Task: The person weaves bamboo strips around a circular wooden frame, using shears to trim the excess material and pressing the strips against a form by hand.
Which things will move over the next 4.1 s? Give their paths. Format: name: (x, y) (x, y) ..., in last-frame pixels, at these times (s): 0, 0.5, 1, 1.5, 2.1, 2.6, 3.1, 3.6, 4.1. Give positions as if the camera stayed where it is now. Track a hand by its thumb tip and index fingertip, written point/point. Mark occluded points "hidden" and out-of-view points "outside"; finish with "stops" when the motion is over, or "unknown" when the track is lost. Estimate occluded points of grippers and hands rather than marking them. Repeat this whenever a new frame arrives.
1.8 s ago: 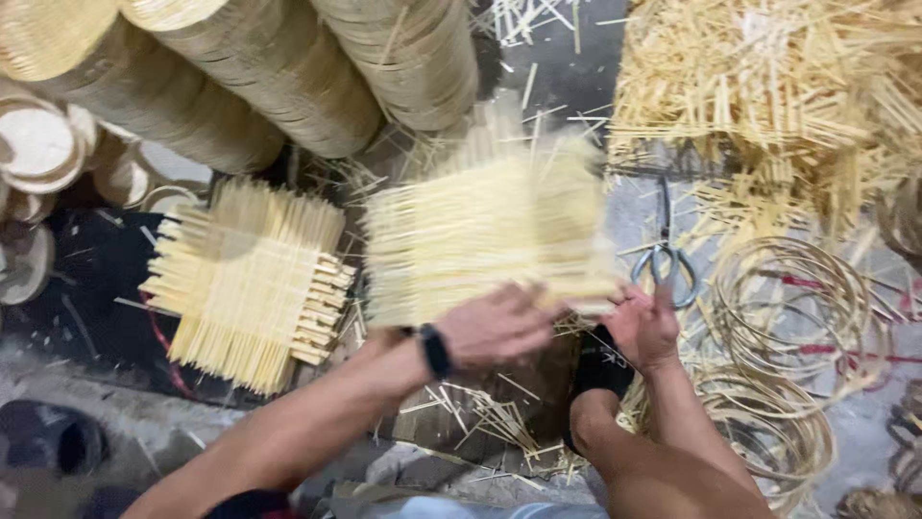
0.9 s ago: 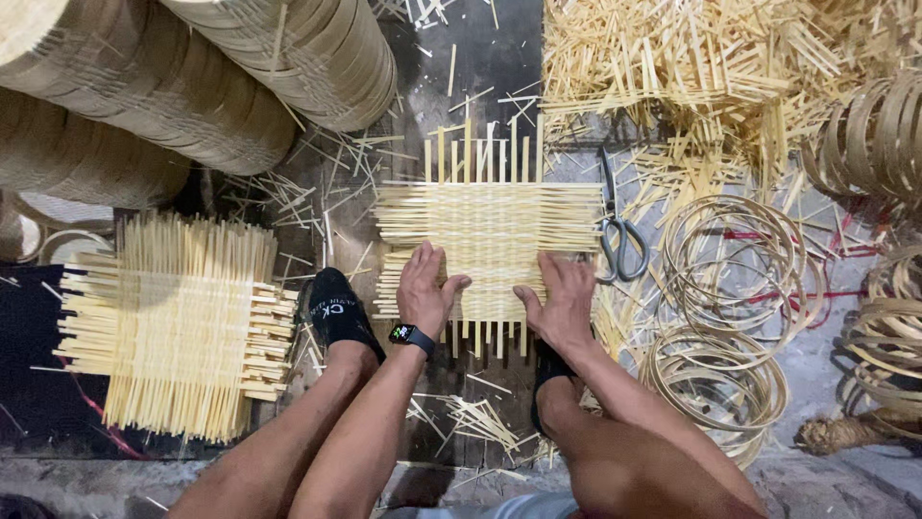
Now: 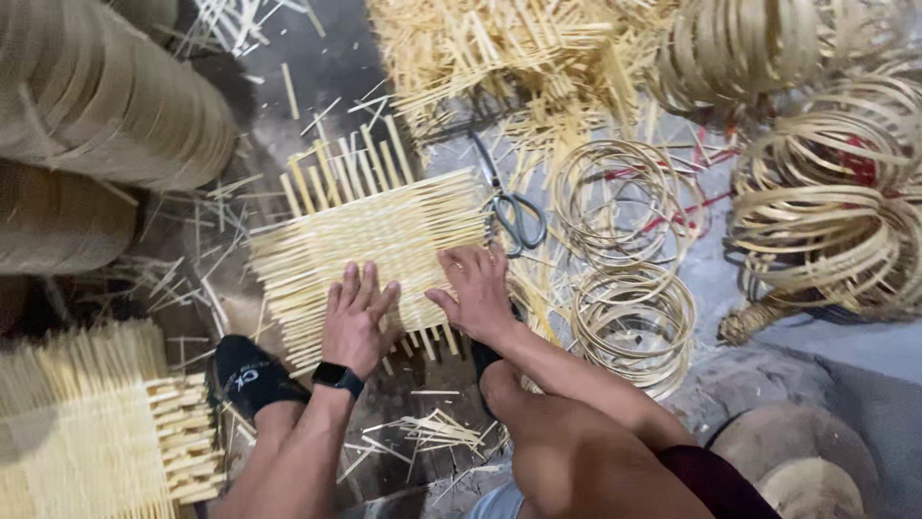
woven bamboo mat: (377, 259) (390, 262) (374, 296) stops
bamboo hoop: hidden (632, 207) (528, 401) (454, 415) (392, 343) (381, 321) (392, 279) stops
left hand: (398, 331)/(396, 284) (409, 322)/(399, 270) (428, 254)/(466, 298) (313, 308)/(358, 367) (282, 295)/(308, 316) (263, 292)/(294, 296) (339, 293)/(332, 288) (342, 292)/(336, 286) (348, 292)/(336, 288)
right hand: (438, 288)/(450, 252) (678, 225)/(684, 223) (468, 319)/(470, 302) (376, 351)/(376, 327) (452, 259)/(427, 283) (444, 258)/(435, 252) (441, 256)/(444, 245) stops

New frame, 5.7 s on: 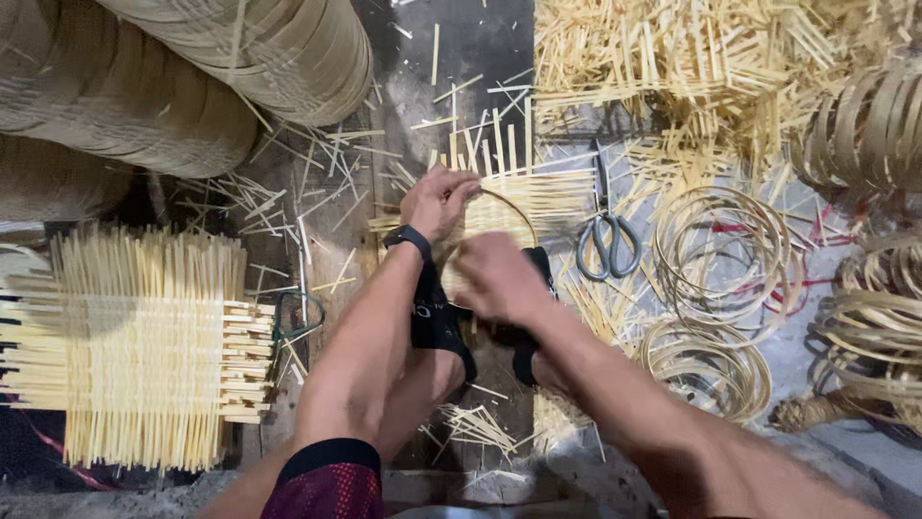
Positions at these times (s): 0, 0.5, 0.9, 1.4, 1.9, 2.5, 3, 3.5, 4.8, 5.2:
woven bamboo mat: (487, 234) (490, 240) (486, 213) (502, 230) (472, 281) (481, 245) (487, 250) (485, 252) stops
bamboo hoop: (486, 242) (493, 240) (489, 211) hidden hidden hidden hidden hidden hidden hidden
round dark wooden form: hidden hidden hidden (605, 104) (474, 276) (478, 238) (483, 246) (486, 246) (485, 257) (491, 256)
large metal shears: (605, 221) (605, 221) (605, 221) (605, 221) (605, 232) (599, 264) (580, 278) (574, 268) (568, 246) (566, 244)
left hand: (477, 182)/(475, 181) (489, 161)/(482, 161) (498, 172)/(477, 141) (525, 266)/(555, 242) (476, 272)/(441, 242) (500, 278)/(499, 212) (506, 270)/(480, 217) (500, 278)/(492, 222) (503, 281)/(489, 217) (507, 285)/(498, 220)
right hand: (466, 280)/(462, 246) (514, 167)/(525, 180) (561, 133)/(555, 145) (627, 246)/(627, 244) (592, 274)/(611, 257) (583, 294)/(597, 282) (577, 291)/(593, 272) (572, 274)/(591, 283) (584, 244)/(599, 236) (587, 251)/(595, 230)

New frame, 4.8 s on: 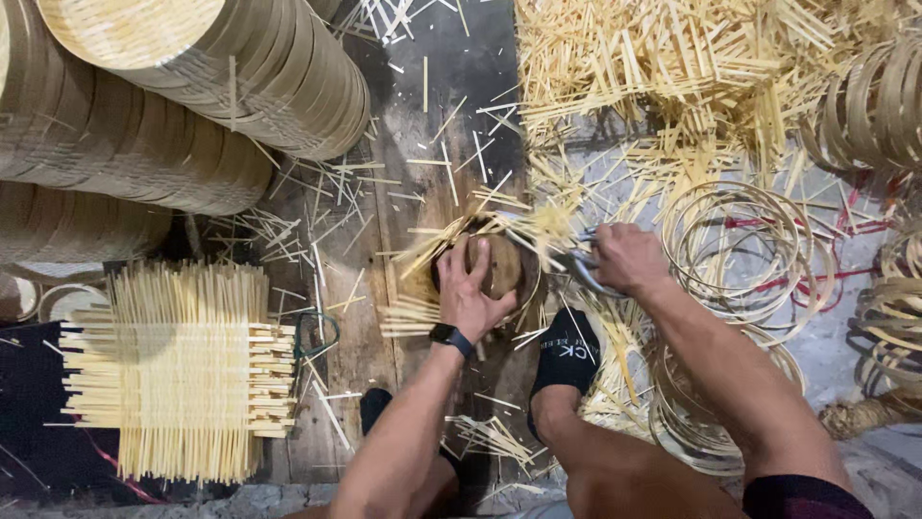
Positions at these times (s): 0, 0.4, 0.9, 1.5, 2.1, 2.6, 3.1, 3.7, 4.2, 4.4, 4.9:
woven bamboo mat: (486, 274) (486, 273) (482, 274) (482, 269) (479, 275) (483, 276) (480, 276) (481, 272) (477, 272) (481, 273) (498, 288)
round dark wooden form: (490, 274) (494, 271) (487, 272) (480, 268) (478, 273) (485, 273) (484, 272) (488, 267) (494, 266) (520, 278) (520, 278)
large metal shears: (573, 257) (569, 254) (572, 245) (564, 250) (557, 256) (578, 257) (575, 246) (628, 221) (669, 191) (663, 175) (643, 206)
bunch of bamboo trimmings: hidden hidden hidden hidden (523, 199) (563, 214) (582, 216) (590, 204) (599, 159) (656, 74) hidden
left hand: (511, 295)/(488, 235) (513, 299)/(496, 237) (515, 301)/(498, 237) (518, 296)/(491, 235) (496, 325)/(510, 258) (506, 316)/(512, 255) (507, 312)/(499, 243) (513, 293)/(486, 242) (508, 279)/(462, 233) (484, 264)/(450, 230) (492, 232)/(480, 232)
right hand: (592, 253)/(607, 243) (594, 260)/(601, 238) (592, 251)/(607, 240) (576, 250)/(598, 235) (567, 242)/(573, 225) (581, 261)/(595, 246) (586, 258)/(602, 250) (628, 247)/(649, 243) (645, 208)/(669, 217) (642, 185)/(661, 201) (528, 240)/(537, 239)

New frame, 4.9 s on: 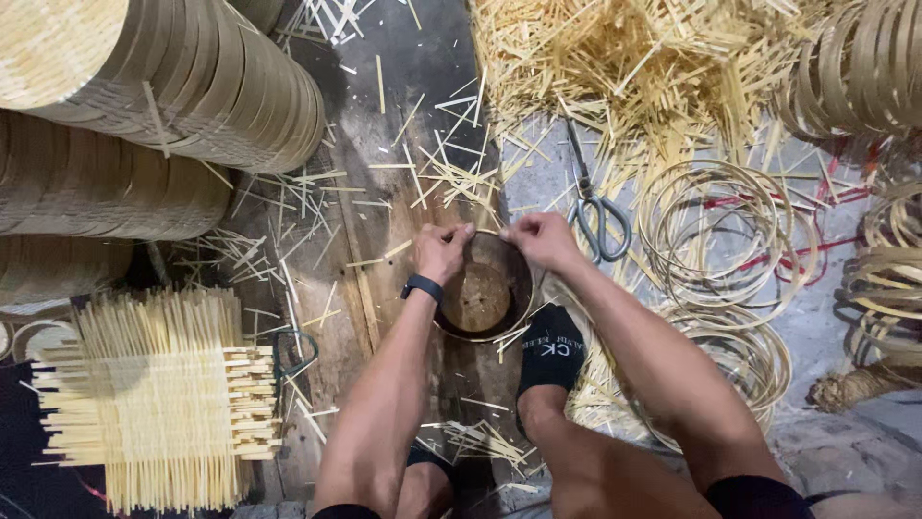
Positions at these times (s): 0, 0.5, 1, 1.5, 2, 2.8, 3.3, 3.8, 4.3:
woven bamboo mat: (480, 285) (487, 288) (477, 285) (471, 269) (460, 284) (429, 261) (444, 184) outside outside
bamboo hoop: (480, 285) (487, 288) (478, 284) (472, 268) (463, 282) (432, 260) (450, 182) outside outside
round dark wooden form: (480, 290) (480, 290) (474, 295) (461, 274) (454, 298) (570, 241) stops
left hand: (471, 228)/(461, 228) (477, 228)/(468, 231) (432, 282)/(426, 278) (437, 298)/(443, 291) (423, 291)/(420, 278) (438, 252)/(424, 243) (413, 252)/(439, 229) (100, 72)/(108, 67) (99, 93)/(116, 84)
right hand: (508, 233)/(518, 230) (519, 263)/(527, 260) (527, 282)/(530, 283) (517, 290)/(515, 292) (501, 291)/(523, 258) (547, 253)/(583, 201) (538, 261)/(571, 205) stops

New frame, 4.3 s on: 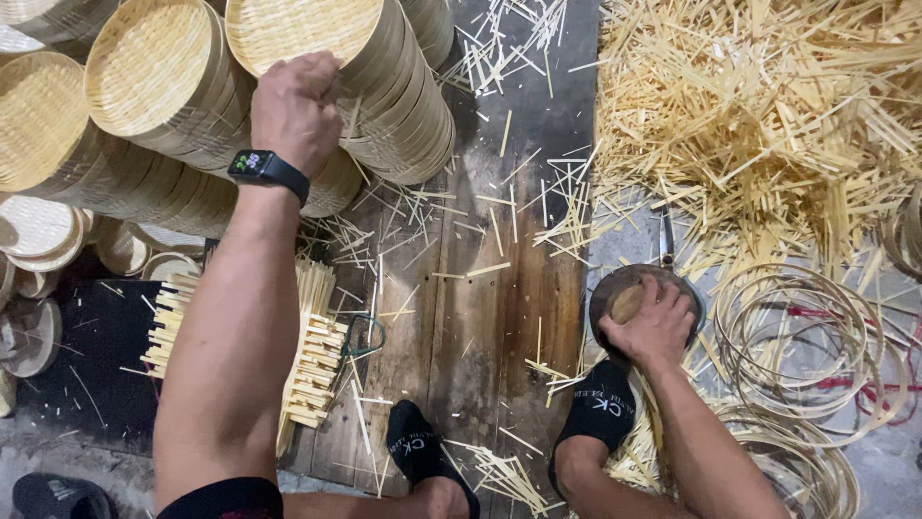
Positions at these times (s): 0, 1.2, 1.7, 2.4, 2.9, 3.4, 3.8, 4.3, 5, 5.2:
round dark wooden form: (643, 310) (536, 297) (536, 297) hidden hidden hidden hidden hidden hidden hidden
woven bamboo mat: (288, 353) (251, 339) (244, 349) (519, 299) (534, 296) (534, 297) (534, 290) (545, 279) (536, 291) (536, 291)
bamboo hoop: hidden hidden hidden hidden hidden hidden hidden hidden (594, 388) (602, 409)
left hand: (313, 95)/(328, 91) (336, 320)/(346, 297) (291, 331)/(293, 309) (536, 392)/(557, 379) (513, 331)/(484, 293) (516, 335)/(490, 292) (519, 357)/(531, 309) (529, 347)/(541, 300) (560, 274)/(564, 288) (542, 320)/(548, 327)
right hand: (602, 322)/(649, 276) (590, 325)/(585, 335) (585, 330)/(580, 334) (610, 323)/(602, 317) (628, 325)/(649, 304) (565, 336)/(588, 310) (560, 330)/(586, 305) (707, 324)/(733, 307) (639, 415)/(640, 374) (593, 333)/(596, 316)

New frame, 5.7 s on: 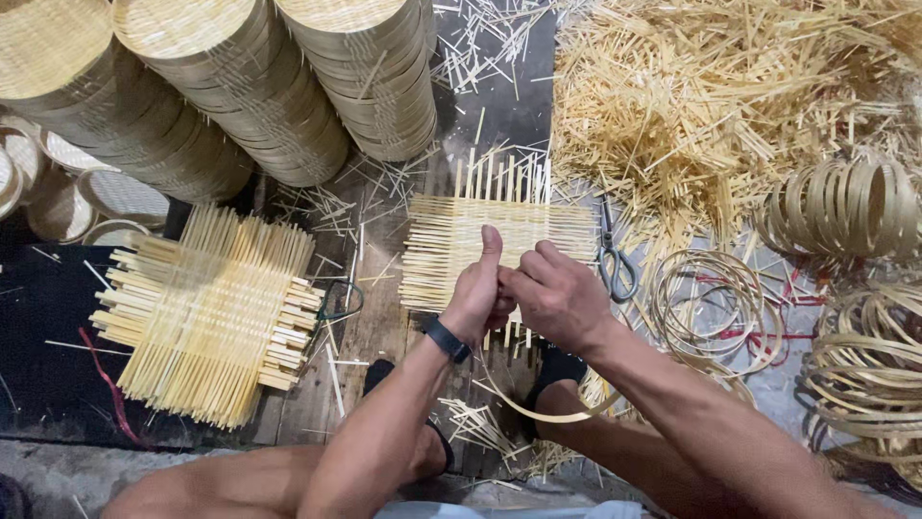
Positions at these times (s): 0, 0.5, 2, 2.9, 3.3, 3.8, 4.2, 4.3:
bamboo hoop: (547, 360) (514, 294) (493, 269) (490, 267) (492, 269) (494, 277) (498, 269) (499, 266)
left hand: (485, 227)/(493, 287) (442, 226)/(455, 241) (442, 264)/(438, 259) (444, 270)/(436, 264) (448, 271)/(437, 267) (449, 272)/(438, 267) (490, 228)/(491, 225) (491, 227)/(492, 223)
right hand: (519, 282)/(508, 275) (568, 231)/(549, 246) (539, 267)/(546, 257) (535, 250)/(542, 250) (539, 256)/(544, 256) (530, 259)/(538, 262) (465, 318)/(472, 271) (465, 319)/(470, 273)

